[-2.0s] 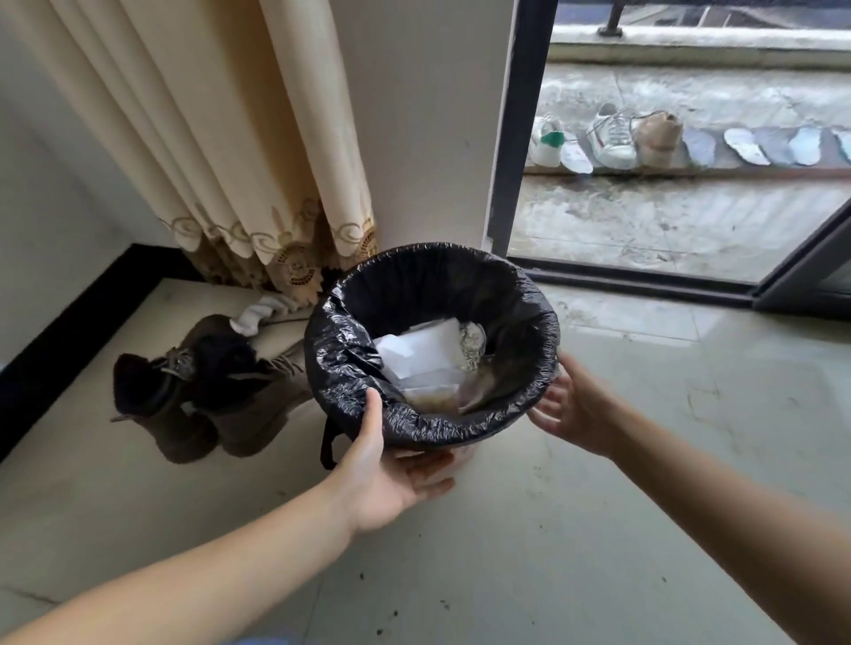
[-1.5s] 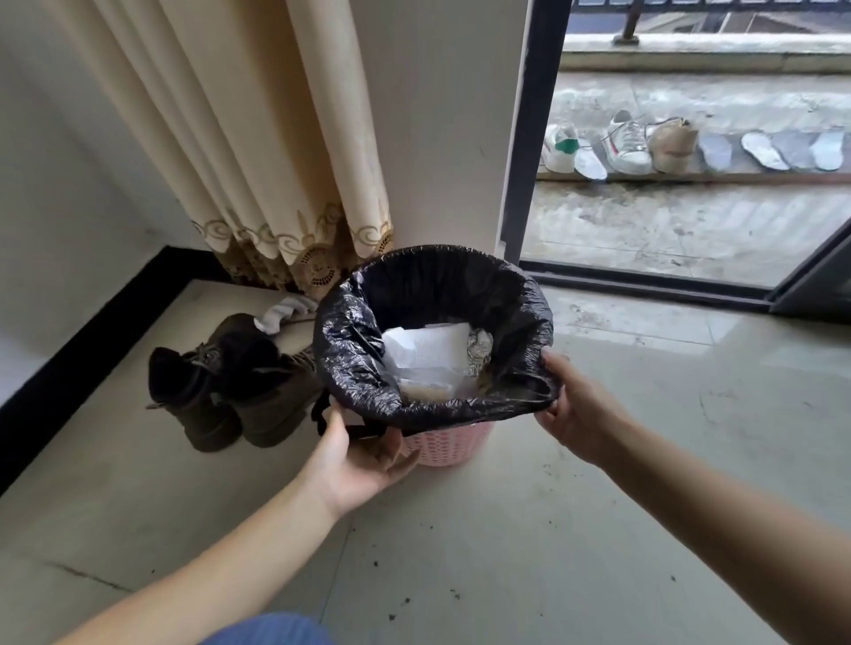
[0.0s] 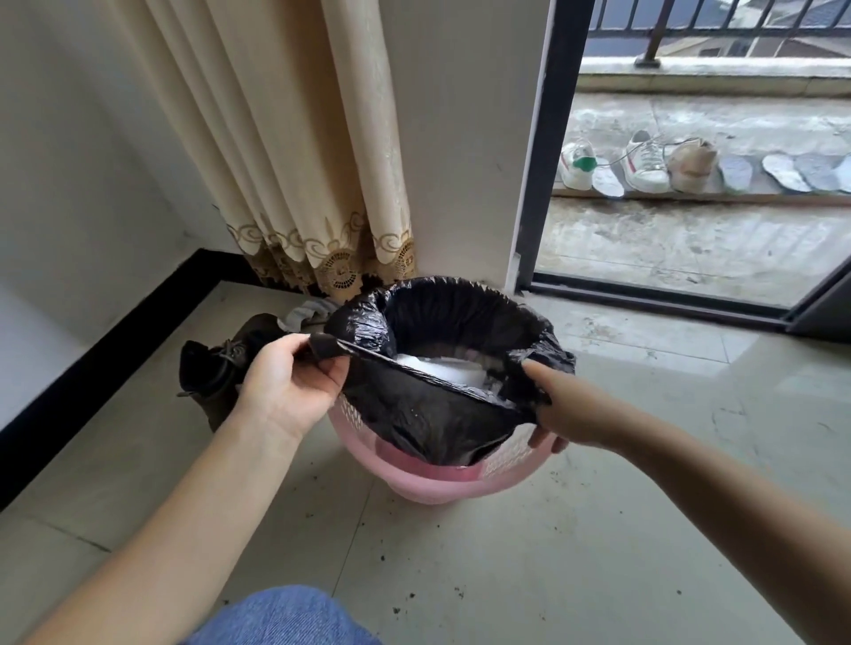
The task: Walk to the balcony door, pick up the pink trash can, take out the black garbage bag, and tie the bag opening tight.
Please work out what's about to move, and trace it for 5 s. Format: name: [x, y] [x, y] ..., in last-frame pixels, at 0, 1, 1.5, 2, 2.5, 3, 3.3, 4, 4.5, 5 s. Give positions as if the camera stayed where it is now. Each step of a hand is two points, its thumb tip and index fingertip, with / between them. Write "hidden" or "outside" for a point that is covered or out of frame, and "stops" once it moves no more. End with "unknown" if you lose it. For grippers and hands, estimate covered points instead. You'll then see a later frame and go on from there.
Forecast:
pink perforated trash can: [441, 426] [441, 426] [441, 426] [442, 415] [425, 345] [443, 327] [448, 323] stops
black garbage bag: [443, 372] [438, 401] [461, 423] [466, 410] [603, 255] [583, 474] [594, 479] [584, 456] [583, 453] [564, 483]
left hand: [323, 337]/[319, 328] [358, 330]/[374, 352] [462, 363]/[489, 386] [349, 380]/[323, 346] [357, 337]/[351, 338] [377, 306]/[340, 283] [567, 447]/[556, 384] [489, 305]/[499, 298] [643, 306]/[666, 286] [583, 349]/[590, 340]
right hand: [543, 403]/[504, 371] [549, 396]/[515, 414] [489, 401]/[478, 316] [513, 352]/[496, 345] [673, 242]/[678, 213] [588, 426]/[582, 404] [563, 416]/[578, 399] [666, 317]/[642, 331] [595, 370]/[577, 346] [592, 337]/[585, 368]

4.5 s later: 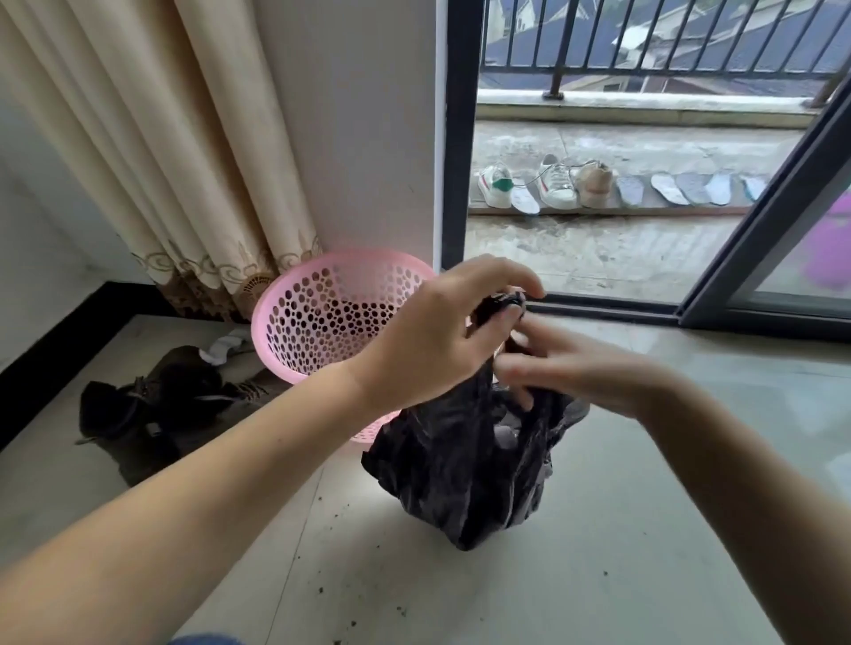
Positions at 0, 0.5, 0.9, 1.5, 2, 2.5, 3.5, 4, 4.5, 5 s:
black garbage bag: [468, 446] [466, 479] [462, 476] [489, 498] [484, 507] [482, 490] [490, 513] [472, 504] [485, 498] [474, 518]
left hand: [514, 308]/[531, 289] [482, 352]/[489, 343] [474, 322]/[459, 323] [485, 382]/[493, 417] [473, 387]/[479, 386] [436, 350]/[420, 359] [425, 394]/[414, 406] [507, 394]/[504, 362] [482, 411]/[468, 414] [467, 423]/[445, 441]
right hand: [482, 370]/[469, 350] [488, 340]/[484, 369] [488, 351]/[496, 382] [506, 389]/[507, 371] [485, 382]/[476, 369] [533, 363]/[523, 356] [561, 358]/[560, 385] [493, 385]/[467, 402] [491, 390]/[499, 422] [495, 422]/[495, 440]

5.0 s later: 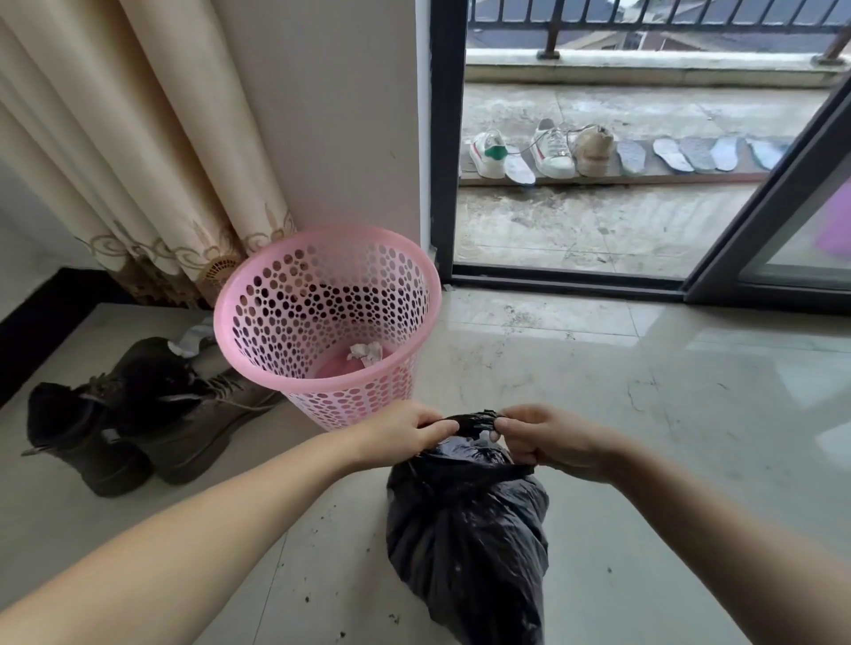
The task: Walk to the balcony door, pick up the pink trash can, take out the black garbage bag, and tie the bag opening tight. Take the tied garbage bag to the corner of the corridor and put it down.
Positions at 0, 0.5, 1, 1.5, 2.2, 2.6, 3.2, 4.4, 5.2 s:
black garbage bag: [469, 532] [489, 518] hidden hidden hidden hidden hidden hidden hidden
left hand: [460, 423]/[436, 445] [477, 430]/[454, 453] outside unknown
right hand: [492, 422]/[491, 444] [526, 435]/[535, 455] outside unknown

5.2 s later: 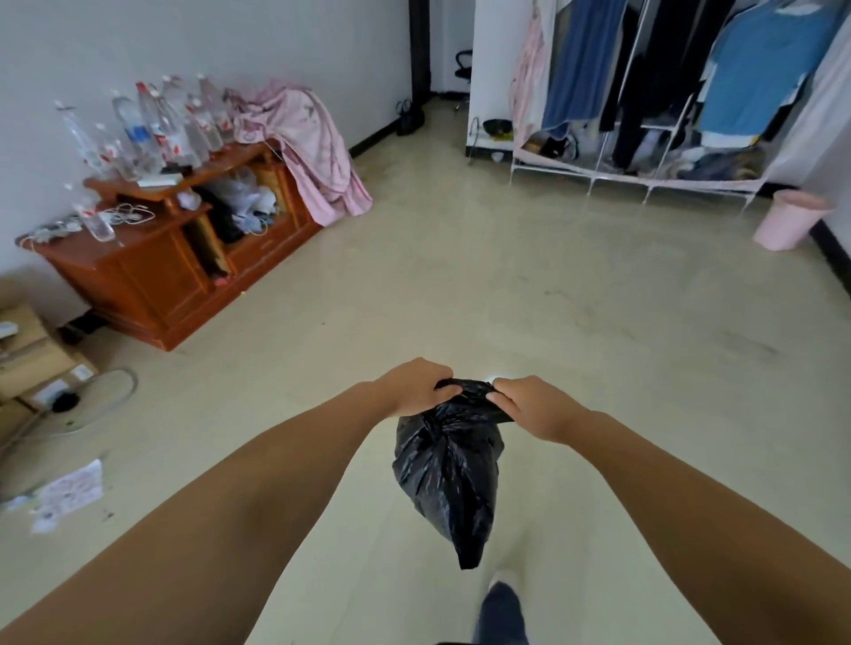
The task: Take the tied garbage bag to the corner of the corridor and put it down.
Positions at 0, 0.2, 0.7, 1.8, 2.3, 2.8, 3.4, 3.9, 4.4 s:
black garbage bag: [452, 468] [498, 368] [488, 244] [464, 134] [441, 107] [434, 87] [416, 71] [418, 62] [404, 58]
left hand: [459, 385]/[438, 394] [487, 312]/[472, 315] [481, 210]/[472, 217] [457, 118]/[453, 123] [436, 94]/[433, 99] [429, 77]/[428, 81] [416, 61]/[414, 65] [413, 54]/[411, 58] [403, 52]/[402, 56]
right hand: [490, 390]/[510, 404] [516, 304]/[527, 316] [502, 204]/[512, 209] [468, 114]/[473, 117] [446, 90]/[451, 93] [437, 74]/[441, 76] [423, 58]/[426, 60] [419, 52]/[422, 53] [409, 50]/[411, 51]

